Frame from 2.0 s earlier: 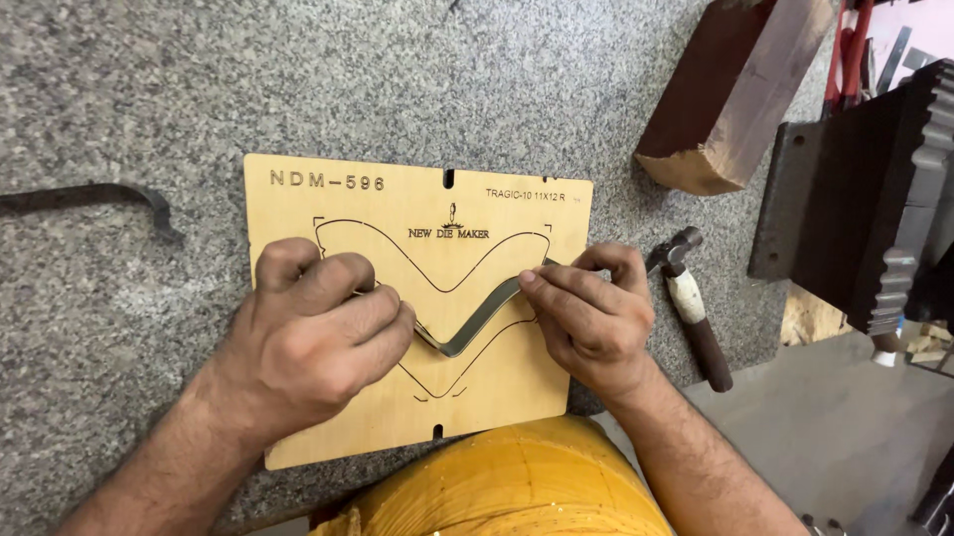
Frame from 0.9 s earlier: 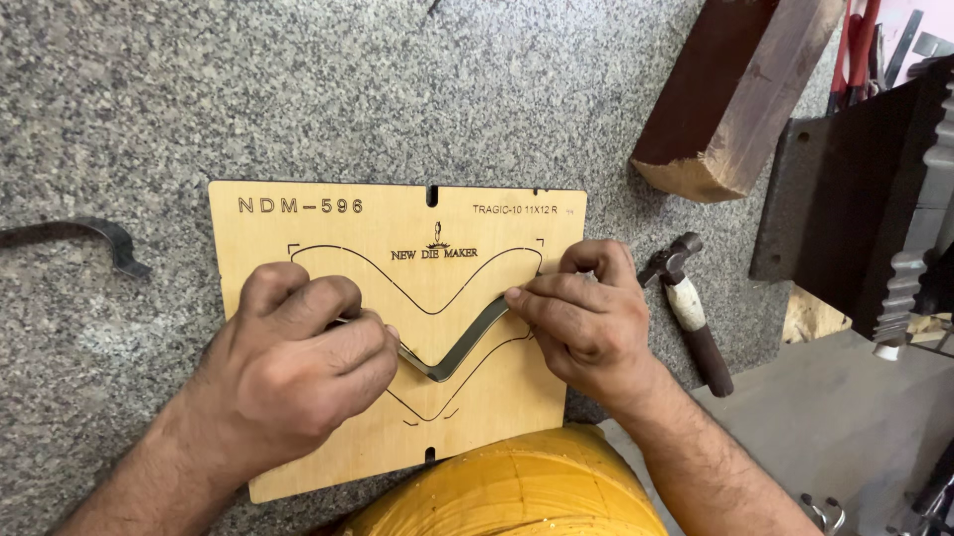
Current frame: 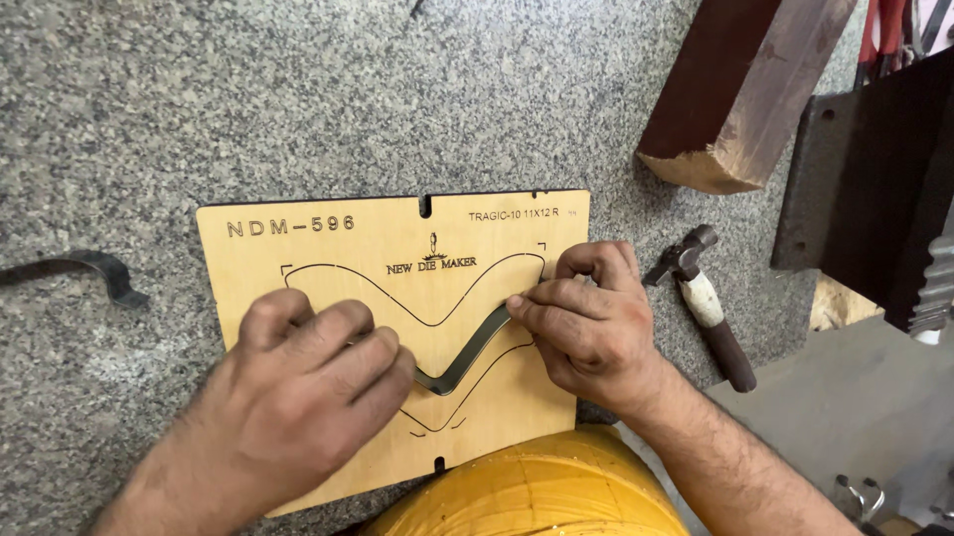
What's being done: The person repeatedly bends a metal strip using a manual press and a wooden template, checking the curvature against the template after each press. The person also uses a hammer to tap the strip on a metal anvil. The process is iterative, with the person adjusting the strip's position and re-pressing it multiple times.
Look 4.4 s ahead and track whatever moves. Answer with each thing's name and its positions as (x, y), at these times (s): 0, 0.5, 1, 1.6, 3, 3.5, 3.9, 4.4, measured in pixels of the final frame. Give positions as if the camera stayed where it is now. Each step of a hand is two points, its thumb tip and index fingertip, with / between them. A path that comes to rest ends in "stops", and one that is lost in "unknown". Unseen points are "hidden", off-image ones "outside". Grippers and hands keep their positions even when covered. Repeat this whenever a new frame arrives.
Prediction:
V-shaped bent metal strip: (441, 386) (445, 385) (441, 383) (445, 389) (437, 388) (442, 398) (630, 363) outside
left hand: (389, 393)/(398, 364) (399, 398)/(408, 371) (396, 395)/(384, 400) (393, 398)/(398, 392) (360, 360)/(354, 365) (397, 410)/(395, 406) (580, 456)/(611, 423) outside
right hand: (520, 308)/(511, 305) (521, 307)/(511, 305) (521, 308)/(511, 304) (496, 364)/(483, 337) (475, 415)/(452, 387) (481, 420)/(453, 399) (779, 387)/(819, 383) outside

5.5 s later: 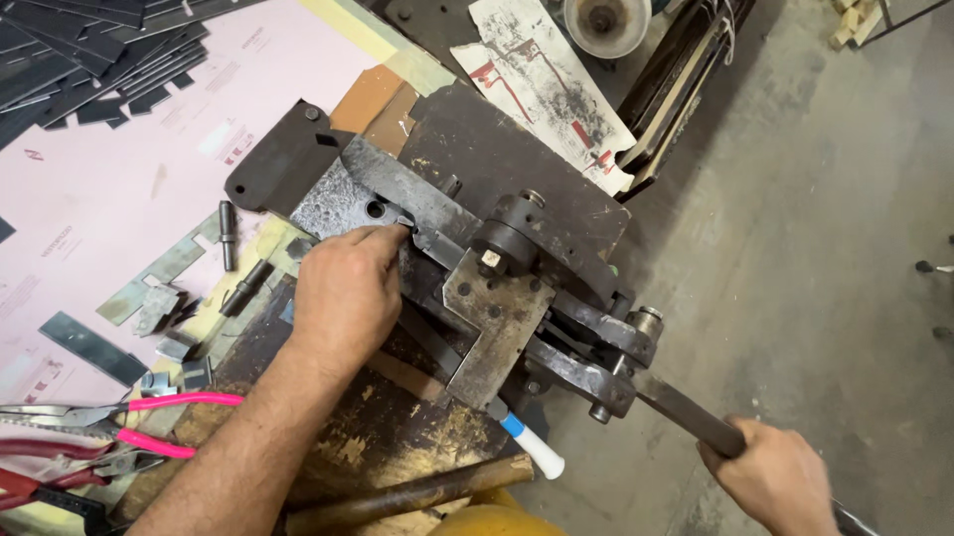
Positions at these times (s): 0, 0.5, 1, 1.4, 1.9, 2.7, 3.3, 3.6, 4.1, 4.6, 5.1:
V-shaped bent metal strip: (407, 229) (419, 233) (357, 402) outside outside outside outside outside outside outside outside
long steel press lever: (730, 441) (726, 444) (683, 452) (731, 497) stops
left hand: (387, 259)/(401, 236) (388, 260)/(408, 236) (339, 427)/(351, 391) unknown
right hand: (702, 446)/(714, 445) (706, 445)/(711, 437) (647, 441)/(677, 392) outside outside outside outside outside outside outside outside

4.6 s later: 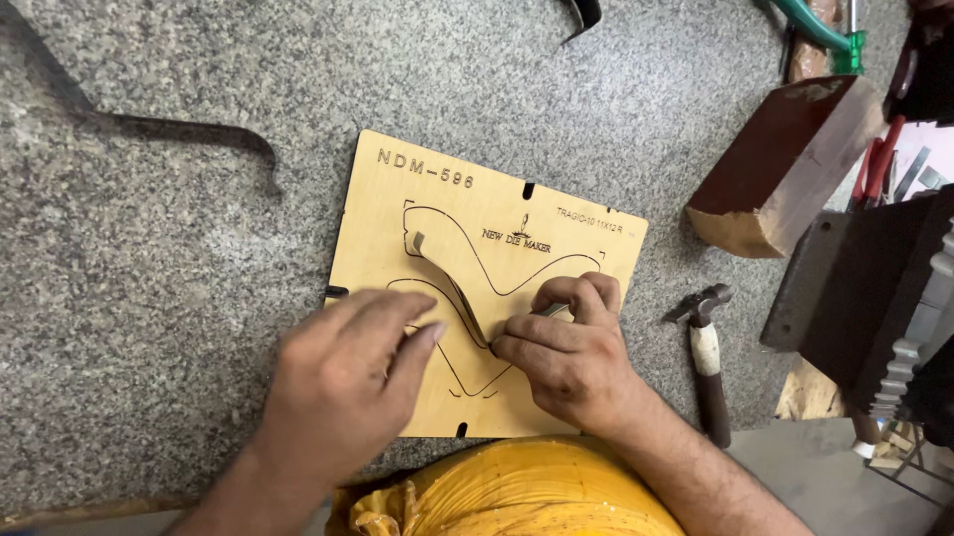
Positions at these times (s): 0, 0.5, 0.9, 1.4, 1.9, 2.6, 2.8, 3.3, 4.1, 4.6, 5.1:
V-shaped bent metal strip: (483, 342) (477, 341) (476, 340) (478, 344) (512, 373) (939, 473) outside outside outside outside outside
long steel press lever: outside outside outside outside outside outside outside (946, 533) outside outside outside
left hand: (439, 326)/(431, 301) (411, 296)/(453, 254) (399, 254)/(436, 260) (391, 245)/(437, 245) (479, 364)/(466, 326) (948, 514)/(931, 475) outside outside (945, 293)/outside (953, 293)/outside (945, 290)/(944, 288)
right hand: (526, 353)/(494, 340) (522, 348)/(487, 336) (521, 351)/(487, 335) (523, 352)/(489, 338) (549, 388)/(530, 374) (899, 530)/outside outside (917, 512)/(929, 529) outside outside outside

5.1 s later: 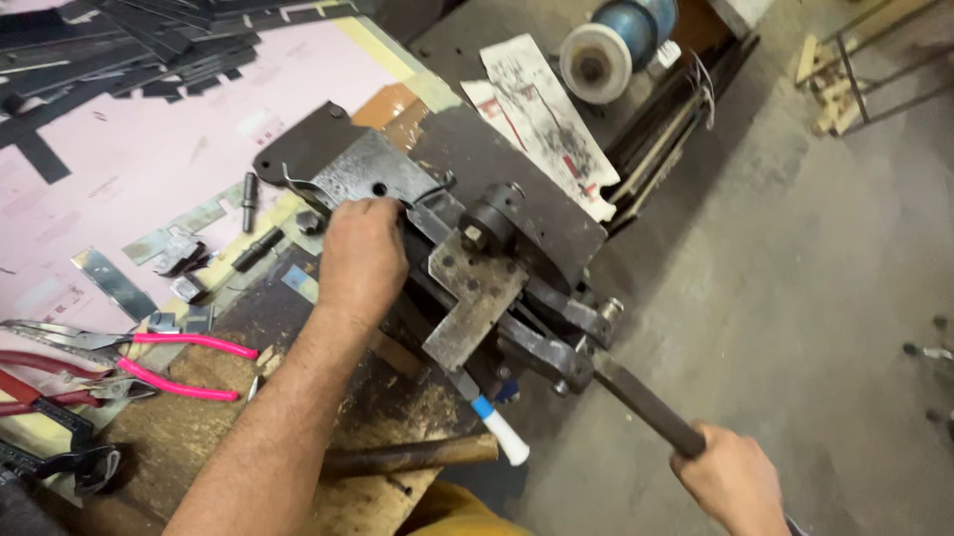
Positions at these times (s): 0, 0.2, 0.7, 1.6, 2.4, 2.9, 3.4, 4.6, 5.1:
V-shaped bent metal strip: (402, 204) (401, 209) (399, 210) (418, 183) outside outside outside outside outside
long steel press lever: (695, 445) (691, 448) (683, 442) (671, 445) (649, 456) stops
left hand: (386, 227)/(393, 218) (386, 228)/(394, 214) (385, 218)/(392, 208) (391, 201)/(411, 191) outside outside outside outside outside
right hand: (677, 454)/(682, 442) (672, 449)/(676, 439) (669, 439)/(669, 428) (660, 456)/(664, 449) outside outside outside outside outside

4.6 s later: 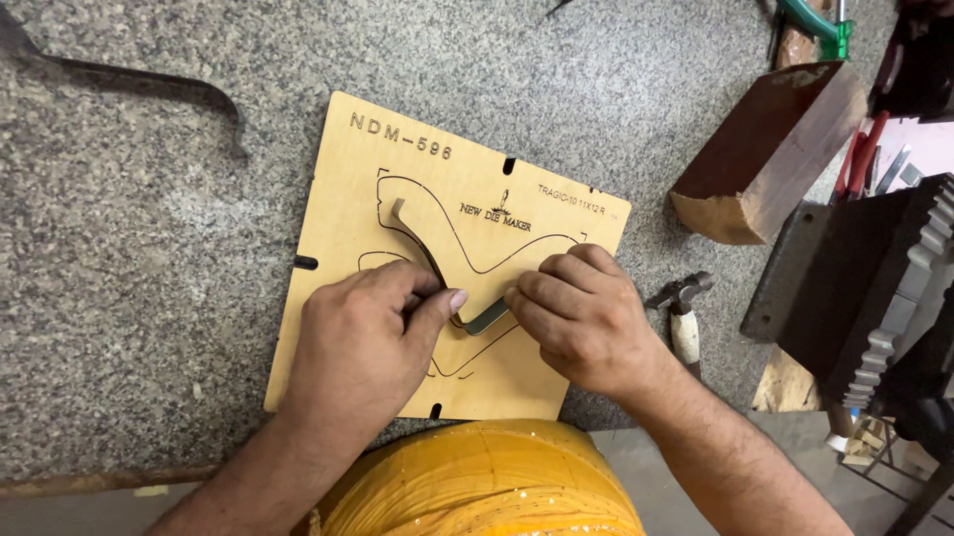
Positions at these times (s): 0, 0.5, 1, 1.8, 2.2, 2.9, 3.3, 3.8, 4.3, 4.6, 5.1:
V-shaped bent metal strip: (468, 328) (468, 328) (477, 322) (489, 317) (496, 316) (475, 325) (469, 329) (470, 326) (466, 329) stops
left hand: (458, 297)/(432, 294) (456, 297)/(432, 294) (477, 355)/(474, 306) (455, 339)/(481, 320) (462, 340)/(475, 337) (403, 298)/(413, 248) (377, 258)/(428, 217) (360, 234)/(410, 225) (354, 234)/(408, 226) (352, 239)/(406, 229) (426, 298)/(415, 236)
right hand: (535, 313)/(509, 293) (527, 302)/(504, 286) (579, 305)/(582, 261) (582, 281)/(577, 272) (581, 290)/(571, 268) (548, 320)/(515, 300) (540, 312)/(508, 302) stops

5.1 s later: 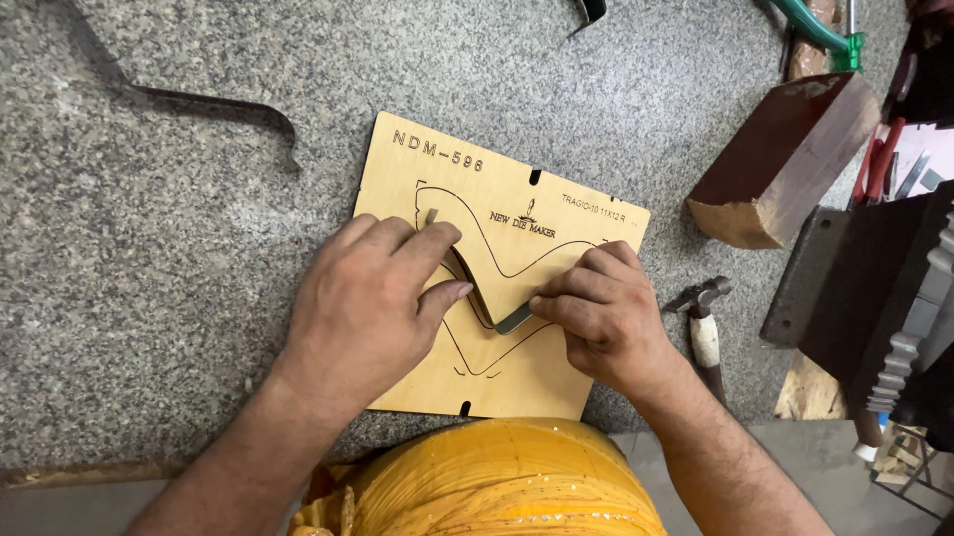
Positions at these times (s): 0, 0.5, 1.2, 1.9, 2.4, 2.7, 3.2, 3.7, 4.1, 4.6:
V-shaped bent metal strip: (496, 328) (496, 329) (545, 372) outside outside (949, 302) outside outside outside outside
left hand: (461, 293)/(452, 235) (451, 274)/(444, 230) (553, 312)/(520, 250) outside outside (948, 304)/(943, 298) outside (942, 303)/outside (949, 303)/outside outside
right hand: (564, 312)/(537, 304) (563, 309)/(536, 306) (603, 400)/(582, 367) outside (953, 523)/outside outside outside outside outside outside

